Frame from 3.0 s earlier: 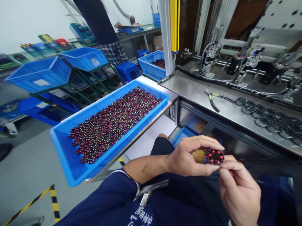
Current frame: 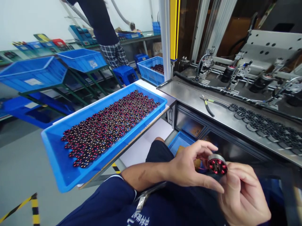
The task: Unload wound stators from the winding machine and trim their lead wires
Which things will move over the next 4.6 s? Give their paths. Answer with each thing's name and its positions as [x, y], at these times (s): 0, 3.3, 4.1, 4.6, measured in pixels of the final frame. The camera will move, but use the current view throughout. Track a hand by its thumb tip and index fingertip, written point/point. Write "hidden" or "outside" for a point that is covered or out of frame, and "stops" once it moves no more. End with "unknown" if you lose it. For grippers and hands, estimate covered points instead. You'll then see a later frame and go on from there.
wound stator with red coils: [217, 165] [224, 180] [227, 166] [224, 167]
left hand: [222, 204]/[219, 156] [212, 156]/[226, 177] [220, 164]/[234, 167] [229, 187]/[227, 162]
right hand: [228, 172]/[225, 174] [237, 185]/[233, 179] [245, 174]/[243, 177] [245, 173]/[242, 177]

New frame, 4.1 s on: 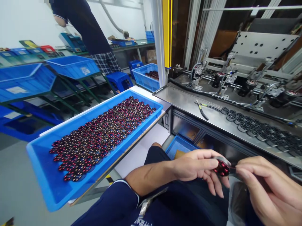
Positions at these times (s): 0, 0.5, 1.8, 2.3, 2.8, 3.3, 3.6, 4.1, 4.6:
wound stator with red coils: [222, 166] [219, 167] [217, 168] [214, 166] [210, 166] [204, 170] [193, 163] [184, 146] [184, 143]
green and black wire cutters: [202, 107] [202, 107] [202, 107] [202, 107] [202, 107] [202, 107] [202, 107] [201, 107] [218, 108]
left hand: [215, 165]/[228, 167] [224, 186]/[221, 162] [215, 191]/[215, 149] [222, 187]/[222, 160] [210, 176]/[222, 167] [206, 179]/[214, 171] [196, 175]/[204, 162] [189, 156]/[190, 141] [189, 152]/[189, 138]
right hand: [237, 172]/[236, 175] [237, 171]/[235, 175] [211, 173]/[220, 161] [221, 179]/[223, 178] [239, 175]/[232, 174] unknown

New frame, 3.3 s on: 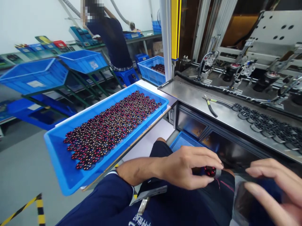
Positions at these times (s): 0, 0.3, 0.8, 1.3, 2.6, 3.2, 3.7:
wound stator with red coils: [213, 171] [201, 163] [190, 144] [191, 141] [200, 152] [202, 154] [204, 159]
green and black wire cutters: [211, 104] [211, 104] [209, 102] [230, 104] [211, 175] stops
left hand: [215, 183]/[225, 174] [204, 177]/[213, 164] [196, 155]/[197, 139] [196, 151]/[196, 136] [204, 154]/[206, 148] [205, 160]/[207, 153] [207, 165]/[209, 157]

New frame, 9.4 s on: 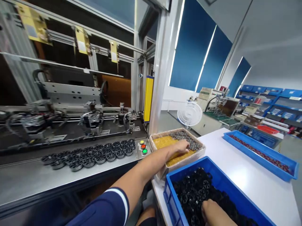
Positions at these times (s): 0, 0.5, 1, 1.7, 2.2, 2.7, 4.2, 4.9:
left hand: [189, 152]/[189, 148] [190, 152]/[188, 148] outside outside outside outside outside outside

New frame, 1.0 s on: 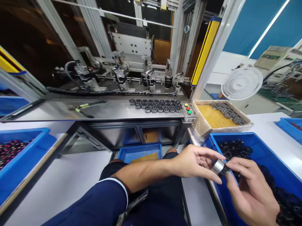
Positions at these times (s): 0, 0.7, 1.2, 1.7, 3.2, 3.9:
steel stator core: [218, 166] [208, 166] [208, 166] [206, 166] [208, 169] [207, 166]
black plastic end cap: [226, 170] [213, 169] [213, 169] [210, 170] [203, 167] [202, 164]
left hand: [221, 197]/[226, 161] [210, 193]/[215, 160] [210, 193]/[215, 161] [210, 179]/[216, 160] [212, 194]/[216, 163] [209, 191]/[214, 161]
right hand: [227, 173]/[227, 166] [215, 176]/[216, 162] [215, 175]/[213, 163] [212, 174]/[212, 161] [217, 174]/[215, 168] [213, 174]/[212, 163]

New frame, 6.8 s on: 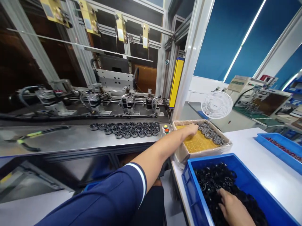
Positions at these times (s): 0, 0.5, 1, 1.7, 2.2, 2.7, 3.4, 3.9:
steel stator core: hidden hidden [160, 192] [162, 223] [166, 225] [163, 200] [166, 210] [167, 219]
black plastic end cap: hidden hidden [194, 191] outside outside [156, 203] [162, 207] [163, 215]
black plastic end cap: hidden hidden hidden hidden hidden hidden [179, 216] [172, 223]
left hand: [200, 134]/[199, 130] [206, 133]/[204, 131] outside/[173, 181] outside/[177, 208] outside/[182, 208] [169, 222]/[175, 192] outside/[181, 197] outside/[181, 203]
right hand: [223, 202]/[216, 197] [220, 206]/[215, 206] [194, 204]/[196, 196] outside/[163, 217] outside/[161, 220] [217, 185]/[219, 184] [184, 215]/[182, 211] outside/[169, 214]

